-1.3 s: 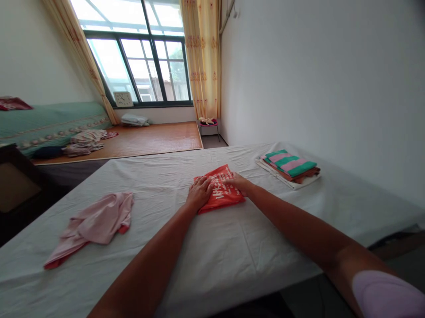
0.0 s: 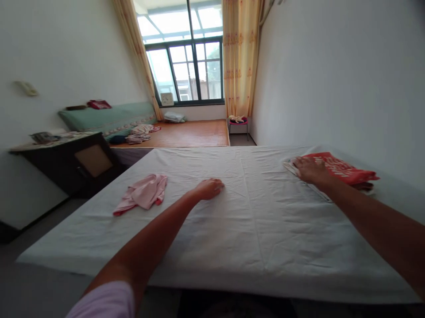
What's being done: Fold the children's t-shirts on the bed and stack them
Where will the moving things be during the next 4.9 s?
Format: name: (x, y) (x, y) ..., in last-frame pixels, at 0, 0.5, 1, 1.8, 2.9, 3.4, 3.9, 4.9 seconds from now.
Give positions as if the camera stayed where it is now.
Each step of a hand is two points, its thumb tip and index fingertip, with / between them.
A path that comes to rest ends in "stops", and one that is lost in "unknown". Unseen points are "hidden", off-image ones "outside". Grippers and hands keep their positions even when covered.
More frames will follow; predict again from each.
pink t-shirt with red collar: (143, 193) (153, 192) (220, 178) (221, 181) (235, 183) (233, 161) (229, 162) (216, 177)
left hand: (221, 191)/(225, 187) (158, 183)/(158, 183) (224, 158)/(223, 164) (222, 186)/(217, 186) (207, 183)/(204, 183) (185, 153)/(186, 152) (178, 135)/(177, 134) (205, 196)/(206, 192)
right hand: (297, 171)/(293, 162) (240, 183)/(233, 181) (235, 180)/(233, 176) (233, 176)/(235, 177) (251, 175)/(251, 170) unknown

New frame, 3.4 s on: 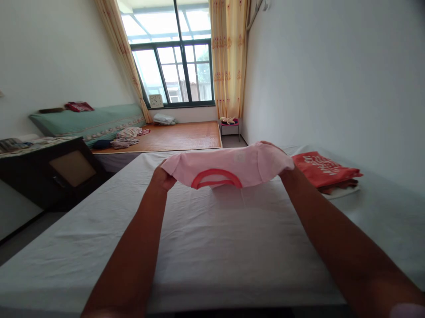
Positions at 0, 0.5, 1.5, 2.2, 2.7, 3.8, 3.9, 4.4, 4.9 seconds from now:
pink t-shirt with red collar: (226, 165) (222, 167) (208, 182) (222, 159) (219, 183) (218, 185) (219, 185) (218, 191) (220, 190)
left hand: (174, 158)/(175, 157) (166, 139)/(165, 138) (197, 205)/(198, 200) (179, 129)/(176, 131) (168, 207)/(167, 204) (186, 199)/(191, 186) (184, 199)/(190, 190) (178, 196)/(183, 192) (187, 197)/(191, 185)

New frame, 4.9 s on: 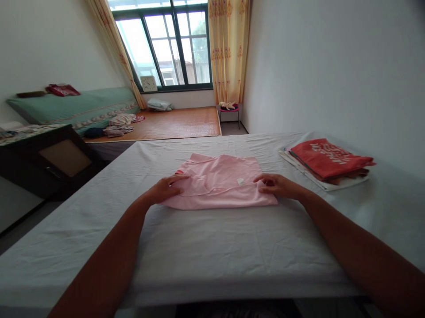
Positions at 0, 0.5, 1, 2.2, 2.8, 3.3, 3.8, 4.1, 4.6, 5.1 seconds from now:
pink t-shirt with red collar: (220, 182) (222, 181) (220, 181) (220, 188) (221, 189) (222, 189) (218, 196) (219, 196) (218, 196) (221, 193)
left hand: (185, 190)/(189, 177) (184, 184)/(187, 169) (179, 190)/(184, 185) (191, 189)/(194, 182) (195, 157)/(194, 158) (198, 157)/(198, 153) (179, 191)/(193, 181) (176, 200)/(186, 199) (181, 177)/(182, 177) (197, 178)/(202, 170)
right hand: (261, 190)/(255, 185) (265, 189)/(261, 185) (259, 191)/(256, 187) (257, 184)/(250, 179) (249, 165)/(248, 165) (250, 165)/(249, 162) (264, 182)/(262, 182) (266, 186)/(263, 187) (252, 177)/(252, 176) (241, 175)/(235, 171)

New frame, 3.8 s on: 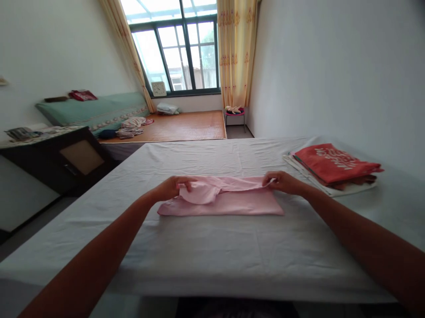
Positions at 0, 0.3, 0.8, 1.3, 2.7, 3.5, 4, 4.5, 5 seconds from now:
pink t-shirt with red collar: (221, 195) (221, 195) (221, 195) (224, 193) (225, 192) (193, 198) (196, 195) (201, 195) (197, 192)
left hand: (184, 189)/(197, 180) (181, 197)/(190, 197) (187, 176)/(188, 176) (202, 177)/(207, 171) (206, 199)/(217, 197) (177, 170)/(181, 176) (192, 185)/(198, 180) (192, 186)/(194, 179) (181, 175)/(186, 172)
right hand: (266, 184)/(264, 183) (268, 187)/(265, 188) (255, 179)/(255, 178) (244, 176)/(238, 173) (259, 180)/(260, 177) (180, 168)/(186, 162) (191, 204)/(187, 190) (215, 183)/(219, 173) (208, 179)/(212, 165)

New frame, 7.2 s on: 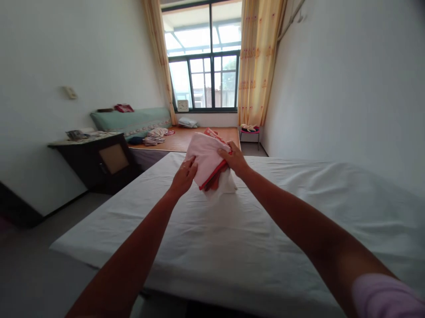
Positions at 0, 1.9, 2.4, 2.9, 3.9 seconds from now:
red t-shirt with white lettering: (216, 168) (166, 150) (144, 147) (147, 188) (158, 171)
pink t-shirt with red collar: (205, 157) (133, 196) stops
green and pink striped t-shirt: hidden (184, 179) (184, 179) (196, 183) hidden
rust orange t-shirt: (214, 184) (195, 186) stops
white t-shirt: (222, 187) (174, 194) stops
left hand: (196, 167)/(196, 159) (174, 171)/(176, 165) (113, 138)/(118, 138) (109, 173)/(112, 172) (153, 134)/(152, 137)
right hand: (219, 151)/(223, 150) (147, 104)/(157, 117) (177, 125)/(182, 132) (207, 185)/(208, 182) unknown

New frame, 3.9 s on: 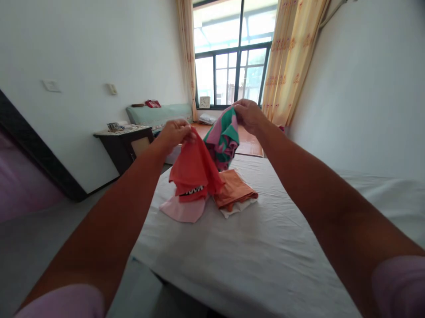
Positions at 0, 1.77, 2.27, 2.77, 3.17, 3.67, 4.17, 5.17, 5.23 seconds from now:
red t-shirt with white lettering: (194, 170) (170, 191) stops
pink t-shirt with red collar: (184, 208) (196, 161) (196, 191) (195, 204) stops
rust orange t-shirt: (234, 188) hidden (214, 178) stops
white t-shirt: (238, 207) (238, 207) (238, 207) (239, 199) (250, 135) (229, 140) (216, 182) stops
left hand: (194, 132)/(192, 134) (182, 124)/(178, 124) (181, 168)/(179, 168) (215, 185)/(217, 179) (205, 188)/(207, 181) (205, 188)/(207, 182) (152, 216)/(158, 208) unknown

